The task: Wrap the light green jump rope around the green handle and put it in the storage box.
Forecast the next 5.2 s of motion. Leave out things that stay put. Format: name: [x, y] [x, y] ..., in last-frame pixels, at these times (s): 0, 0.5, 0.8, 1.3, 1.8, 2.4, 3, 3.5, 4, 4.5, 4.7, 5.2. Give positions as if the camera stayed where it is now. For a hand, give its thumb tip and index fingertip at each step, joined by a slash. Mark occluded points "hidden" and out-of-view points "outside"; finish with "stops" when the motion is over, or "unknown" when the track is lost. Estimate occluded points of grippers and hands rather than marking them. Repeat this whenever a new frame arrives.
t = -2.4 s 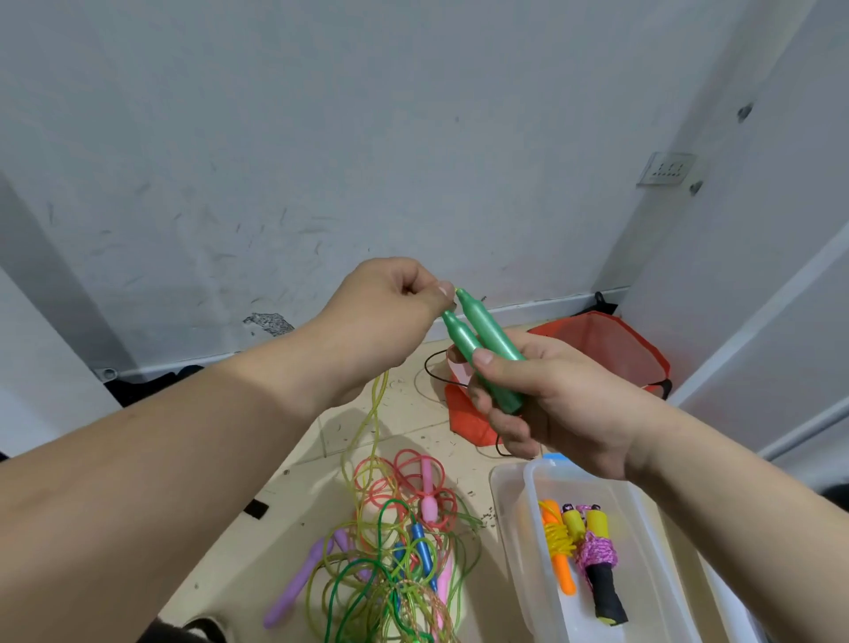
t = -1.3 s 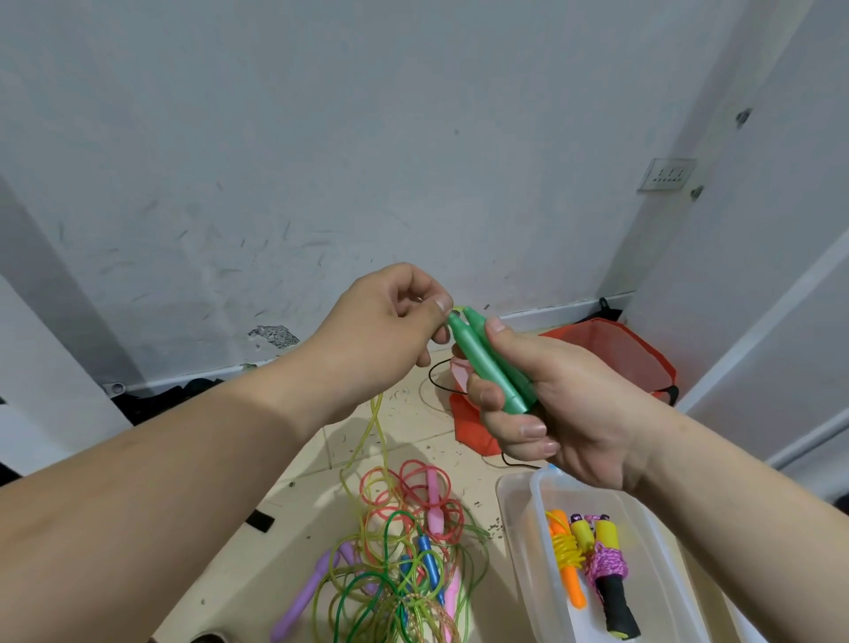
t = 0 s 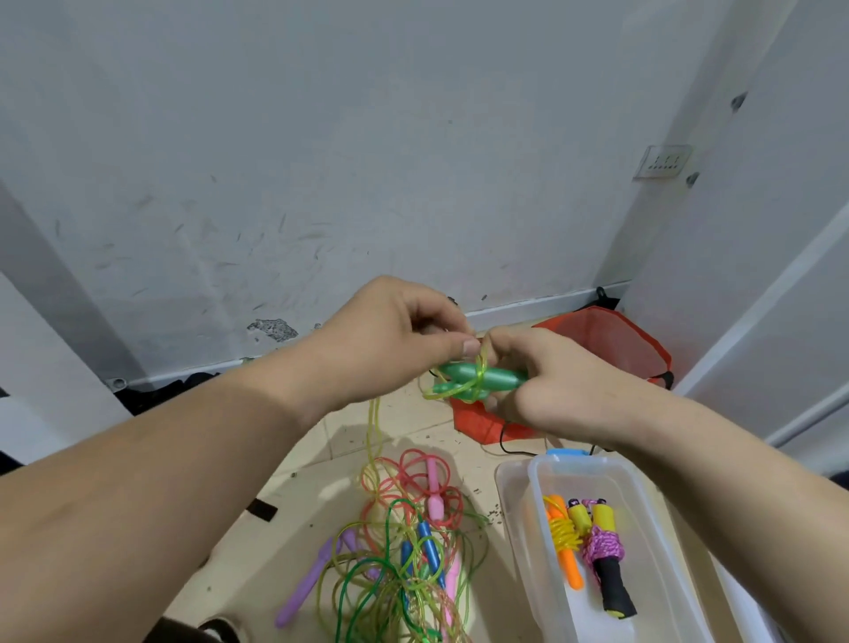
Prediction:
light green jump rope with green handles: [478, 379] [516, 330] [476, 377] [509, 331] [479, 377] [492, 371] [511, 330] [461, 349] [497, 361] [452, 349] [500, 297] [462, 376]
left hand: [473, 344]/[470, 339] [482, 380]/[473, 404] [467, 331]/[461, 331] [474, 378]/[474, 389] [466, 336]/[450, 346] [473, 336]/[469, 355] [485, 376]/[472, 399] [430, 321]/[418, 326] [471, 362]/[460, 377] [453, 313]/[436, 331] [458, 339]/[454, 369] [462, 324]/[465, 336]
right hand: [488, 397]/[485, 381] [515, 362]/[530, 342] [502, 391]/[491, 370] [509, 374]/[526, 343] [506, 404]/[505, 373] [513, 382]/[514, 368] [513, 362]/[536, 343] [471, 381]/[487, 352] [501, 381]/[524, 366] [467, 362]/[483, 353] [503, 312]/[510, 316] [479, 383]/[497, 373]

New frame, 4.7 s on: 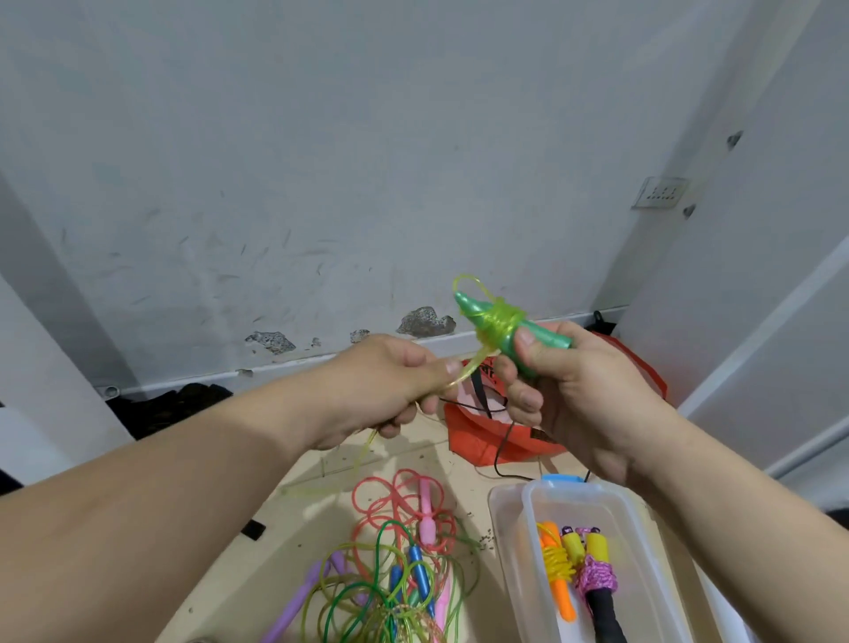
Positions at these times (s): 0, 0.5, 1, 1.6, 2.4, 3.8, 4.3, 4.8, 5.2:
light green jump rope with green handles: [501, 326] [461, 403] [475, 356] [507, 370] [477, 393] [456, 374] [476, 368] [500, 358] [492, 357]
left hand: [459, 365]/[454, 396] [464, 352]/[467, 363] [438, 371]/[445, 378] [483, 367]/[464, 396] [454, 385]/[470, 379] [468, 322]/[434, 333] [474, 336]/[446, 344] [497, 362]/[461, 368] [489, 336]/[455, 353]
right hand: [505, 341]/[511, 345] [478, 410]/[497, 401] [484, 371]/[492, 366] [507, 375]/[513, 386] [473, 401]/[496, 395] [475, 390]/[470, 373] [487, 356]/[488, 350] [487, 386]/[488, 337] [475, 375]/[480, 332]

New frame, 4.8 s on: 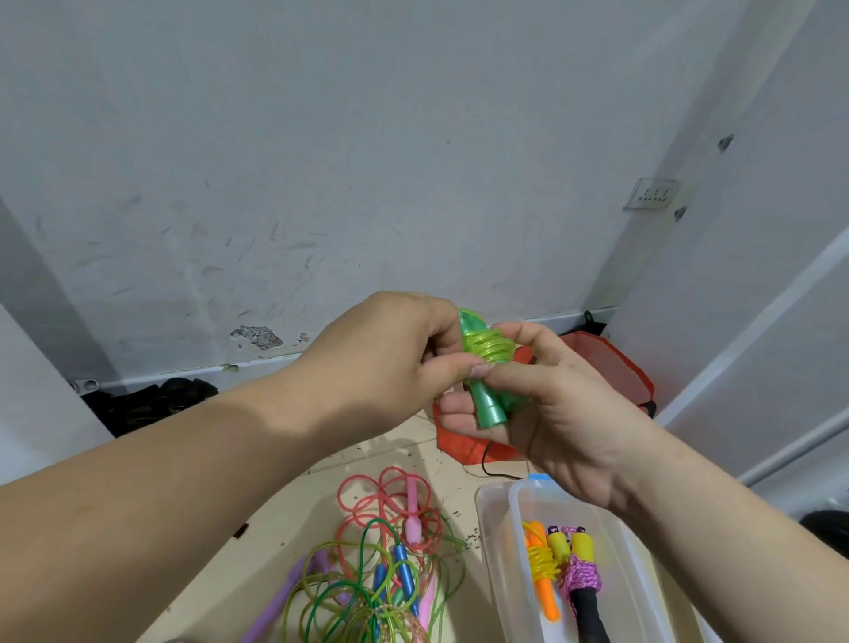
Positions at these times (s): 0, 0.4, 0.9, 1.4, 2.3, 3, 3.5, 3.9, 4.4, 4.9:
light green jump rope with green handles: [486, 355] [481, 352] [487, 351] [487, 362] [496, 366] [494, 367] [480, 326] [475, 328] [482, 345] [488, 361]
left hand: [482, 360]/[445, 365] [475, 333]/[439, 350] [460, 323]/[440, 341] [450, 374]/[447, 390] [476, 384]/[474, 394] [477, 353]/[490, 341] [474, 348]/[459, 336] [469, 347]/[451, 355] [469, 346]/[453, 344] [463, 353]/[469, 355]
right hand: [472, 385]/[474, 334] [460, 373]/[466, 329] [473, 370]/[468, 326] [466, 338]/[484, 336] [487, 407]/[480, 353] [465, 391]/[460, 348] [481, 354]/[462, 289] [476, 347]/[462, 297] [472, 344]/[464, 338] [483, 355]/[482, 346]

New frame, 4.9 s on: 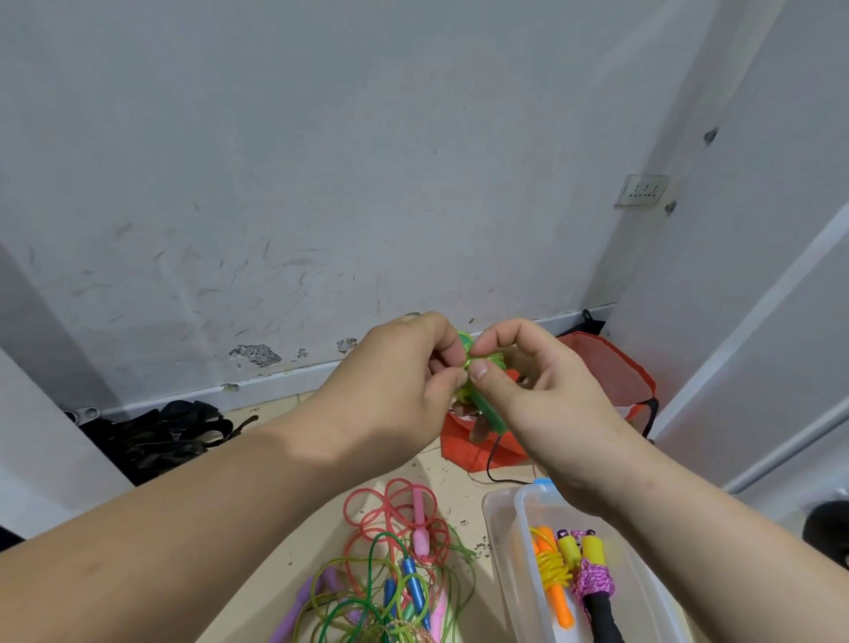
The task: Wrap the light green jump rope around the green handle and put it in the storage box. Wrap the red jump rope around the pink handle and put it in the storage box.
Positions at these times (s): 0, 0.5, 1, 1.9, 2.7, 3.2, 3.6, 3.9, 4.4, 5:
light green jump rope with green handles: [476, 375] [465, 394] [460, 407] [505, 389] [625, 572] [558, 638] outside stops
red jump rope with pink handles: [406, 520] [406, 520] [406, 520] [406, 520] [406, 520] [406, 520] [406, 520] [406, 520] [409, 519] [422, 483]
left hand: [455, 365]/[460, 368] [447, 360]/[461, 366] [447, 382]/[441, 387] [438, 379]/[445, 372] [567, 581]/[575, 571] [505, 610]/[514, 574] unknown
right hand: [475, 366]/[473, 358] [475, 366]/[473, 364] [467, 375]/[465, 377] [511, 364]/[483, 366] [590, 563]/[599, 541] [547, 604]/[550, 596] [446, 576]/[453, 559] [413, 544]/[426, 556] [425, 578]/[427, 547] [395, 475]/[432, 472]

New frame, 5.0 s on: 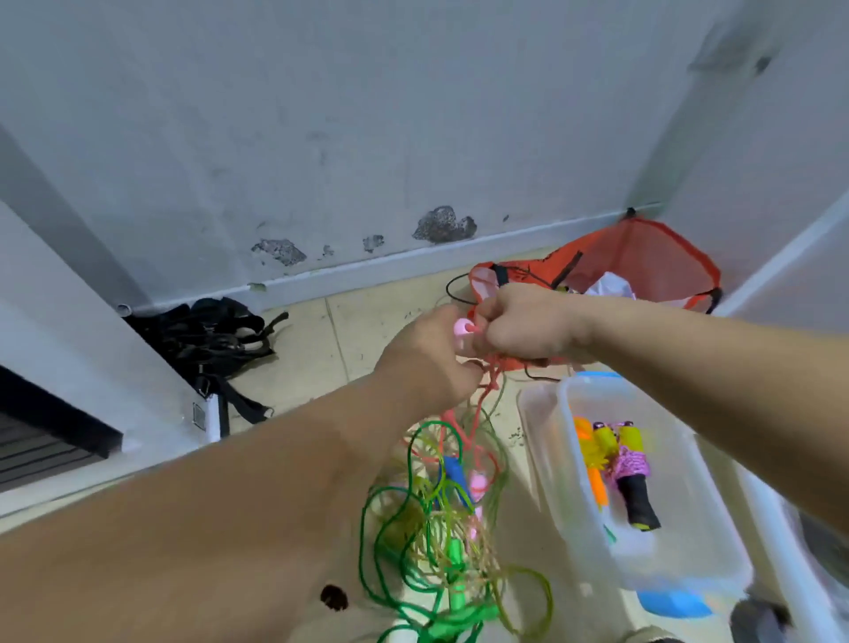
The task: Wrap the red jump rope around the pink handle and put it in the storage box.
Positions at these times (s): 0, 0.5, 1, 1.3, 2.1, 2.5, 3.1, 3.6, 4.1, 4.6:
red jump rope with pink handles: [475, 358] [490, 256] [553, 286] [608, 273] [585, 288] [609, 301] [577, 298] [564, 297] [534, 275] [556, 272]
left hand: [475, 363]/[479, 338] [554, 194]/[526, 178] [525, 229]/[550, 181] [490, 280]/[484, 300] [512, 268]/[540, 283] [533, 208]/[541, 219] [508, 286]/[533, 280] [527, 148]/[525, 191] [483, 91]/[494, 118] [512, 123]/[521, 137]
right hand: [449, 347]/[491, 343] [577, 111]/[541, 235] [571, 196]/[537, 195] [609, 185]/[576, 188] [589, 153]/[558, 176] [594, 144]/[574, 194] [572, 171]/[556, 190] [563, 182]/[552, 214] [541, 240]/[532, 253] [576, 140]/[548, 180]

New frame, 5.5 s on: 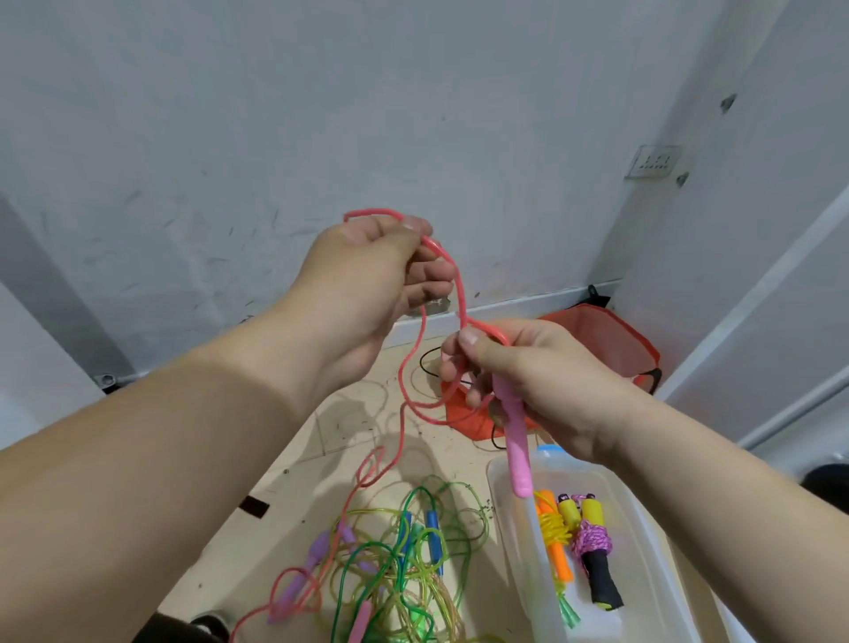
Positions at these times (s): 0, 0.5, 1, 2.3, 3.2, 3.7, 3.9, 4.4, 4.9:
red jump rope with pink handles: [484, 378] [522, 387] [499, 386] [517, 385] [507, 387] [509, 397] [502, 403] [532, 384] [524, 391]
left hand: [412, 232]/[430, 238] [474, 355]/[475, 382] [442, 300]/[451, 295] [470, 405]/[483, 411] [441, 358]/[462, 356] [473, 304]/[476, 325] [424, 234]/[436, 250] [474, 308]/[513, 346] [471, 289]/[484, 289]
right hand: [462, 334]/[450, 355] [515, 269]/[489, 297] [475, 322]/[464, 352] [497, 290]/[481, 306] [492, 297]/[475, 306] [479, 311]/[459, 345] [457, 347]/[444, 375] [510, 269]/[492, 291] [507, 270]/[475, 314]

